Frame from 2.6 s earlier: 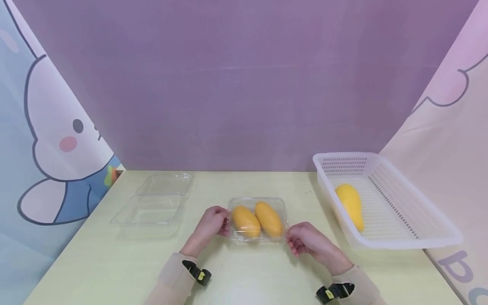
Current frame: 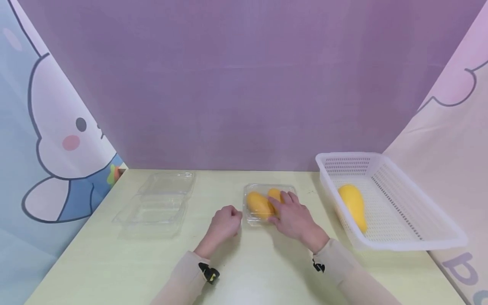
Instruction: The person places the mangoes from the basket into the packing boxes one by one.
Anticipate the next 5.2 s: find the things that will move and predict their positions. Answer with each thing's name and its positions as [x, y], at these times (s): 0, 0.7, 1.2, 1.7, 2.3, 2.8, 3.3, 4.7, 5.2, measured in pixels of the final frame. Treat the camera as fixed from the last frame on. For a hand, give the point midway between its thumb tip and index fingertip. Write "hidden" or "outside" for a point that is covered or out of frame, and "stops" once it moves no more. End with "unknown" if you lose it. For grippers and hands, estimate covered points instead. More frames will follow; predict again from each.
clear plastic box with two small mangoes: [269, 204] [272, 200] [275, 196] [279, 190] [284, 187] stops
clear plastic clamshell box: [159, 204] [159, 204] [159, 204] [159, 204] [160, 204] [164, 205] [174, 206] [191, 207] [198, 207]
left hand: [239, 217] [189, 194] [138, 195] [124, 197] [127, 203] [131, 203] [140, 204] [160, 207] [169, 207]
right hand: [267, 209] [270, 205] [273, 199] [278, 192] [282, 188] [293, 192] [319, 180] [344, 200] [349, 195]

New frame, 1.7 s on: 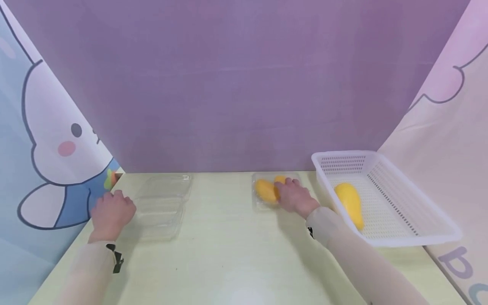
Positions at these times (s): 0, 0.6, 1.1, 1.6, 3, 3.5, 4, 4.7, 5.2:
clear plastic clamshell box: [156, 208] [158, 208] [162, 208] [172, 208] [189, 209] [196, 209] [204, 211] [213, 211] [220, 213]
large yellow mango: [349, 205] [349, 205] [349, 205] [349, 205] [352, 204] [356, 200] [358, 192] [355, 184] [345, 185]
left hand: [121, 201] [124, 207] [128, 207] [137, 208] [158, 210] [166, 210] [175, 210] [185, 211] [192, 212]
right hand: [275, 192] [279, 188] [290, 192] [315, 179] [341, 198] [345, 194] [344, 186] [336, 173] [327, 167]

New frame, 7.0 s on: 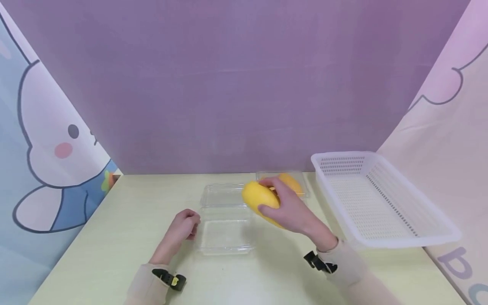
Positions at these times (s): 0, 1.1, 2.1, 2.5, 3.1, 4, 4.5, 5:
large yellow mango: [265, 204] [227, 218] [223, 229] stops
right hand: [258, 196] [218, 217] [212, 230] [220, 220] [250, 206] [251, 202] [253, 192] [255, 188]

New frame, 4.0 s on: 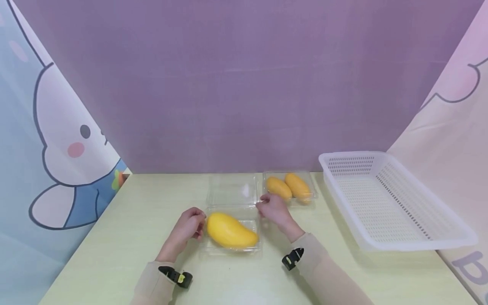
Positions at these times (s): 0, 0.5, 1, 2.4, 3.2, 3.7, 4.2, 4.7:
large yellow mango: [231, 232] [231, 232] [231, 232] [231, 232] [231, 232] [234, 225] stops
right hand: [257, 202] [259, 192] [261, 187] [262, 218] [261, 223] [263, 238] stops

